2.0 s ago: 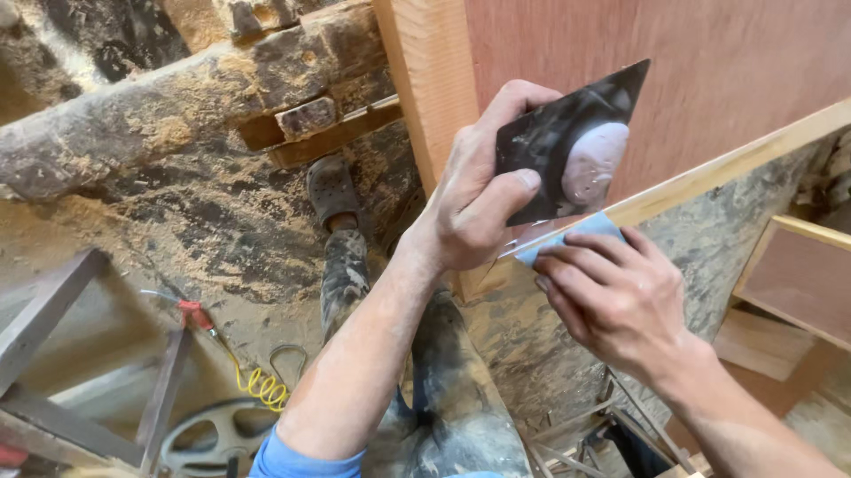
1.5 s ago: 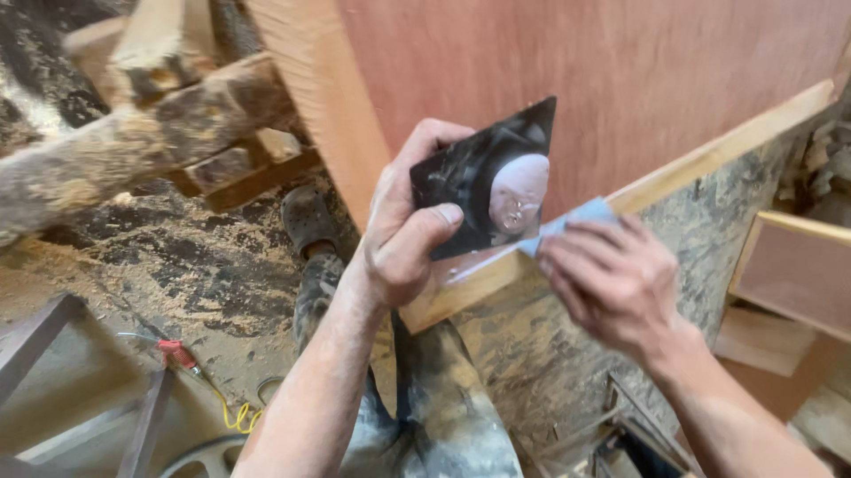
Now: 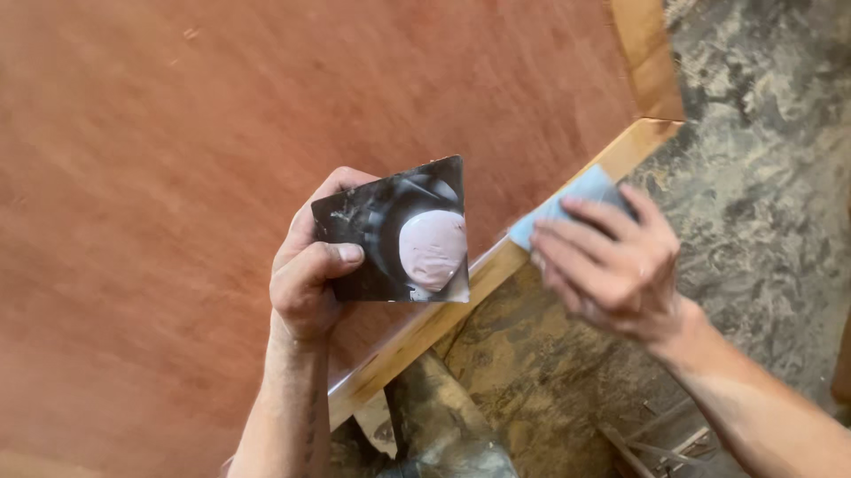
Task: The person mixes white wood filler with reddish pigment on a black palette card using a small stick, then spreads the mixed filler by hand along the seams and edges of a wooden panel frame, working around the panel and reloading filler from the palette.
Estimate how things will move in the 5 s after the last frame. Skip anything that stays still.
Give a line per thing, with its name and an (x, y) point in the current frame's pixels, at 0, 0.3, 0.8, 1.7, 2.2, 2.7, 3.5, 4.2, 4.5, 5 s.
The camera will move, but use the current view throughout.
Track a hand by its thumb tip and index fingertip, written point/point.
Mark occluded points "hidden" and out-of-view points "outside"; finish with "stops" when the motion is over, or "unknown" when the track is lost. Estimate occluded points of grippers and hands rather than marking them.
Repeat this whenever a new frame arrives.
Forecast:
black palette card with pink filler: (396, 235) (463, 196) (455, 203) (388, 233) (294, 337) (185, 417) outside outside outside outside
thin metal scraper card: (574, 212) (617, 170) (677, 129) (610, 203) (523, 254) (437, 299) (256, 448) outside outside outside
left hand: (353, 253)/(394, 190) (412, 204)/(455, 156) (403, 194)/(443, 159) (327, 248)/(366, 196) (239, 361)/(274, 302) (133, 461)/(156, 389) outside outside outside outside
right hand: (533, 257)/(533, 245) (572, 222)/(574, 209) (629, 170)/(628, 160) (575, 230)/(574, 208) (485, 285)/(489, 267) (416, 342)/(419, 322) outside/(248, 461) outside outside outside

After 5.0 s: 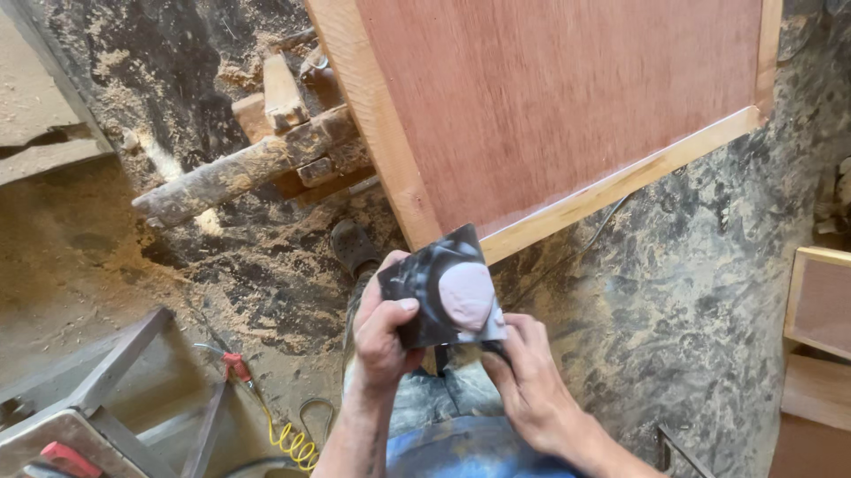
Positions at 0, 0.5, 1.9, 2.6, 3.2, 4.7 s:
black palette card with pink filler: (441, 292) (382, 256) (676, 135) (785, 97) (758, 53) (750, 57)
thin metal scraper card: (495, 348) (494, 252) (792, 155) (793, 194) (758, 138) (744, 138)
left hand: (402, 301)/(418, 264) (343, 270)/(352, 220) (660, 138)/(656, 110) (782, 86)/(777, 74) (746, 43)/(751, 44) (732, 46)/(746, 38)
right hand: (496, 352)/(491, 324) (473, 268)/(470, 252) (781, 186)/(782, 168) (788, 192)/(776, 180) (735, 144)/(742, 128) (726, 153)/(722, 142)

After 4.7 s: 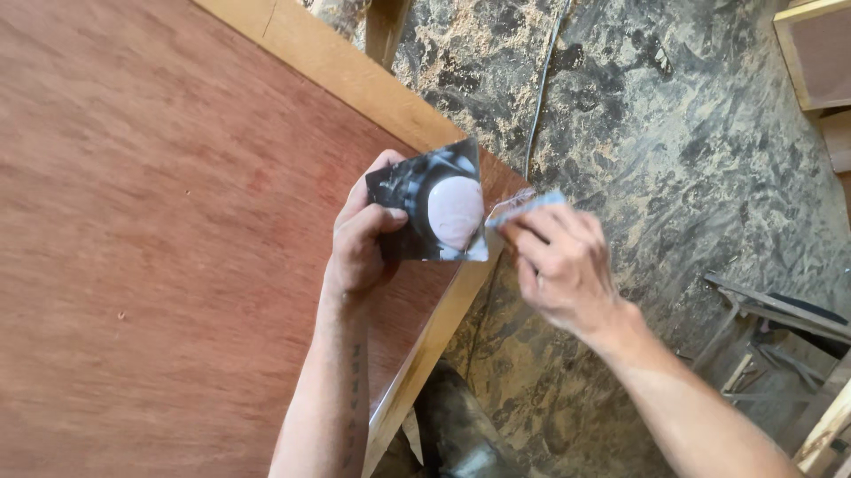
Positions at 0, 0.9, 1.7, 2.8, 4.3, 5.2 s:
black palette card with pink filler: (431, 206) (396, 257) outside outside outside outside
thin metal scraper card: (528, 212) (533, 185) outside outside outside outside
left hand: (394, 217)/(412, 177) (363, 276)/(371, 229) outside outside outside outside
right hand: (517, 245)/(504, 235) (522, 227)/(500, 214) outside outside outside outside

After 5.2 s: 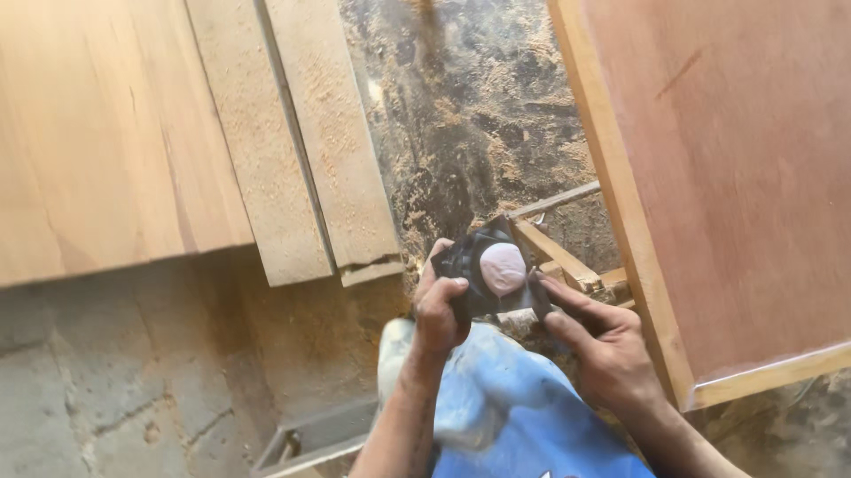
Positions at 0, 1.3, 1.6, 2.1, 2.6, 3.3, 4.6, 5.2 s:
black palette card with pink filler: (484, 271) outside (677, 45) (695, 106) (708, 159) (715, 231) (731, 227) (738, 177)
thin metal scraper card: (540, 295) (590, 95) (565, 155) (602, 191) (645, 240) (646, 305) (656, 279) (621, 222)
left hand: (456, 281)/(460, 239) outside (688, 25)/(692, 56) (710, 89)/(715, 119) (727, 140)/(738, 169) (742, 215)/(745, 243) (761, 216)/(755, 250) (765, 163)/(762, 198)
right hand: (555, 319)/(546, 286) (600, 98)/(588, 87) (560, 148)/(564, 146) (600, 188)/(604, 180) (625, 205)/(631, 206) (631, 262)/(637, 266) (657, 235)/(654, 244) (621, 185)/(620, 193)

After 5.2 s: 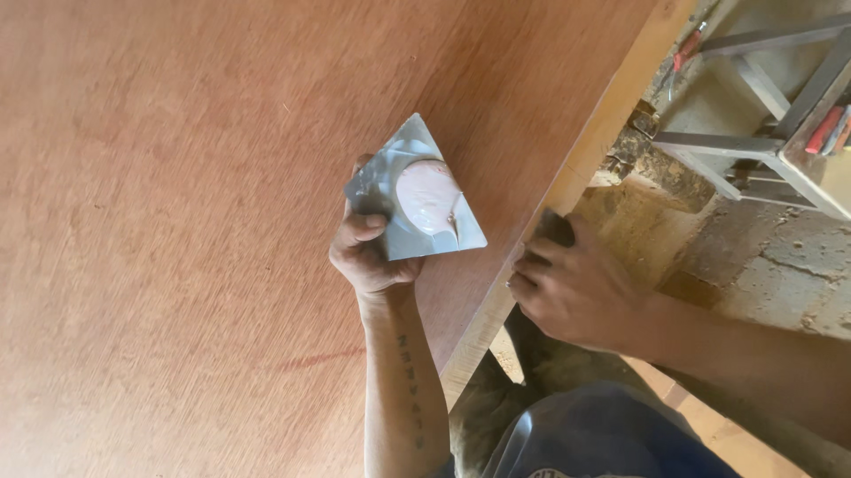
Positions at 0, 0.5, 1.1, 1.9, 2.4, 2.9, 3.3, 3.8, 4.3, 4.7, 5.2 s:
black palette card with pink filler: (414, 197) (472, 131) outside outside outside (530, 22) (465, 152) (451, 215) (650, 190) (696, 175) outside
thin metal scraper card: (549, 236) (680, 90) outside outside outside outside outside (603, 198) outside outside outside
left hand: (368, 191)/(372, 100) (429, 109)/(431, 3) outside outside outside (493, 7)/outside (425, 177)/(390, 50) (415, 244)/(389, 148) (604, 249)/(593, 145) (658, 218)/(657, 133) outside
right hand: (504, 276)/(504, 261) (582, 147)/(590, 139) (643, 27)/(648, 2) outside (617, 6)/outside (612, 107)/(607, 94) (614, 69)/(606, 55) (575, 197)/(553, 183) outside outside outside

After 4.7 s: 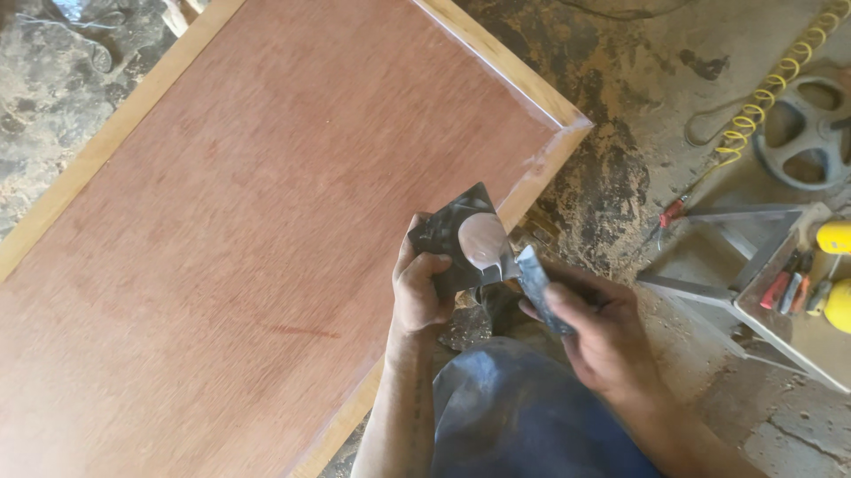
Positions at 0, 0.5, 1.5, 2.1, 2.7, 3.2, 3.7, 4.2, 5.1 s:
black palette card with pink filler: (463, 243) (525, 217) (564, 209) (626, 156) (685, 99) (667, 95) (632, 108) (626, 110) (633, 101)
thin metal scraper card: (545, 292) (637, 213) (664, 170) (536, 46) (478, 116) (479, 136) (465, 142) (466, 153) (534, 64)
left hand: (440, 257)/(447, 222) (507, 238)/(506, 200) (573, 224)/(541, 214) (658, 163)/(625, 180) (716, 100)/(674, 135) (700, 93)/(662, 127) (664, 105)/(631, 137) (658, 104)/(625, 134) (668, 94)/(632, 129)
right hand: (548, 284)/(534, 255) (624, 250)/(618, 225) (663, 174)/(641, 173) (540, 41)/(533, 58) (484, 114)/(478, 124) (505, 105)/(506, 122) (486, 106)/(492, 118) (483, 117)/(489, 127) (543, 48)/(531, 68)

